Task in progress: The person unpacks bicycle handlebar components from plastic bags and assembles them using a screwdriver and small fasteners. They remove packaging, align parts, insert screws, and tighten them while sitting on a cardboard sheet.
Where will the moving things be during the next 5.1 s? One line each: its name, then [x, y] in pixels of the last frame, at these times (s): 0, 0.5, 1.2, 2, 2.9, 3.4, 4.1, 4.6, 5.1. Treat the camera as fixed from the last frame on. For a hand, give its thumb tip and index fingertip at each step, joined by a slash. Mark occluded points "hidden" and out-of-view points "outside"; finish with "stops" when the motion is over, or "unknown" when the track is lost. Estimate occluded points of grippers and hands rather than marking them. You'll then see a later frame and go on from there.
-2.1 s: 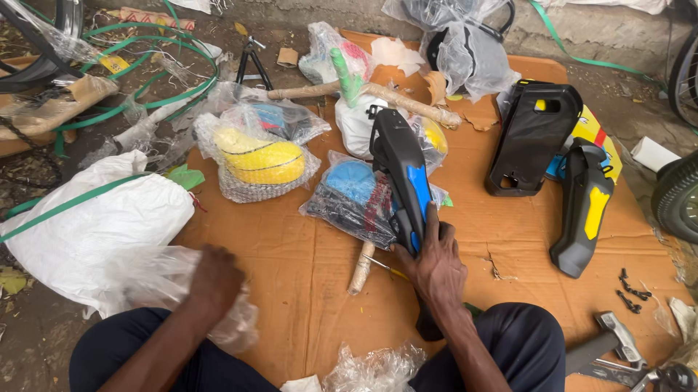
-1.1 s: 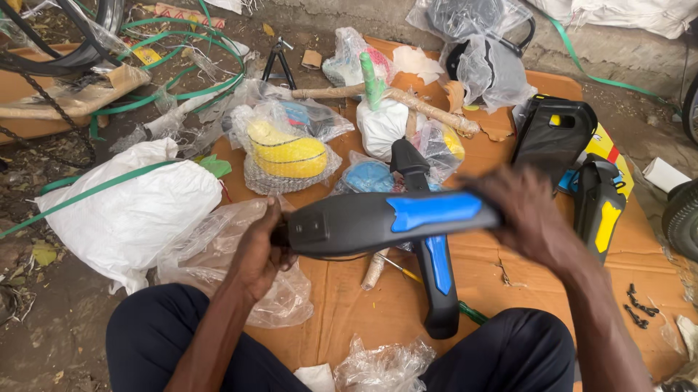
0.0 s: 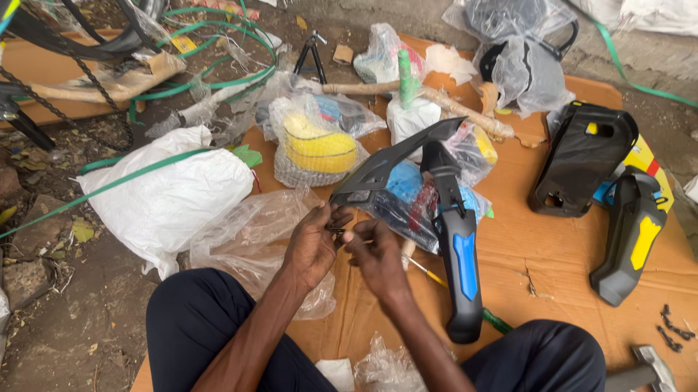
black and blue mudguard with bracket: [390, 159] [355, 109] [313, 145] [280, 136] [346, 158] [408, 177] [386, 137] stops
small black bolt with nut: [339, 232] [357, 224] hidden hidden hidden hidden hidden hidden [382, 242]
left hand: [323, 205]/[335, 206] [345, 219]/[345, 208] [371, 236]/[368, 240] [369, 236]/[362, 237] [384, 240]/[380, 247] [396, 254]/[379, 254] [311, 212]/[309, 212] [312, 261]/[313, 251] [374, 238]/[374, 234]
right hand: [345, 236]/[353, 231] [371, 232]/[370, 222] [402, 242]/[385, 247] [383, 256]/[374, 245] [390, 245]/[385, 245] [384, 254]/[380, 258] [303, 326]/[279, 310] [329, 301]/[325, 293] [388, 251]/[390, 238]

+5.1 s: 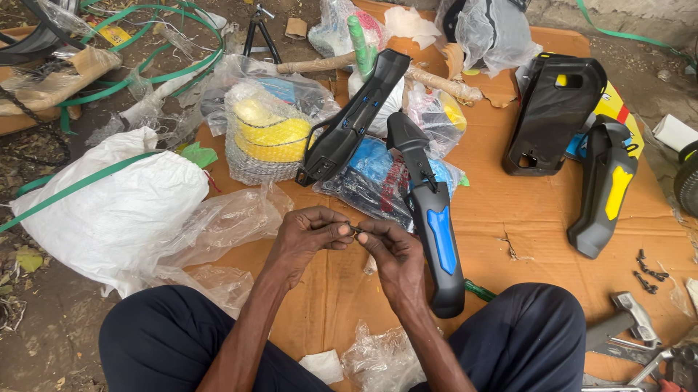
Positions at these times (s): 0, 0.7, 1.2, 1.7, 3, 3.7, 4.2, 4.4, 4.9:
black and blue mudguard with bracket: [354, 118] [354, 118] [354, 118] [354, 118] [325, 162] [328, 119] [341, 148] stops
long black and blue mudguard: [429, 209] [429, 209] [429, 209] [429, 209] [407, 211] [359, 218] stops
yellow screwdriver with green handle: [471, 287] [471, 287] [471, 287] [471, 287] [472, 236] [358, 277] [349, 280] [348, 276] [343, 278]
left hand: [345, 227]/[346, 223] [349, 234]/[347, 231] [352, 240]/[354, 229] [324, 223]/[314, 205] [322, 216]/[306, 208] [304, 209]/[290, 185] [311, 214]/[306, 200] stops
right hand: [361, 239]/[362, 225] [362, 238]/[361, 231] [362, 233]/[354, 247] [560, 225]/[558, 227] [495, 237]/[478, 229] [383, 320]/[386, 289] [371, 308]/[372, 279] [375, 309]/[374, 279] [371, 314]/[363, 281]

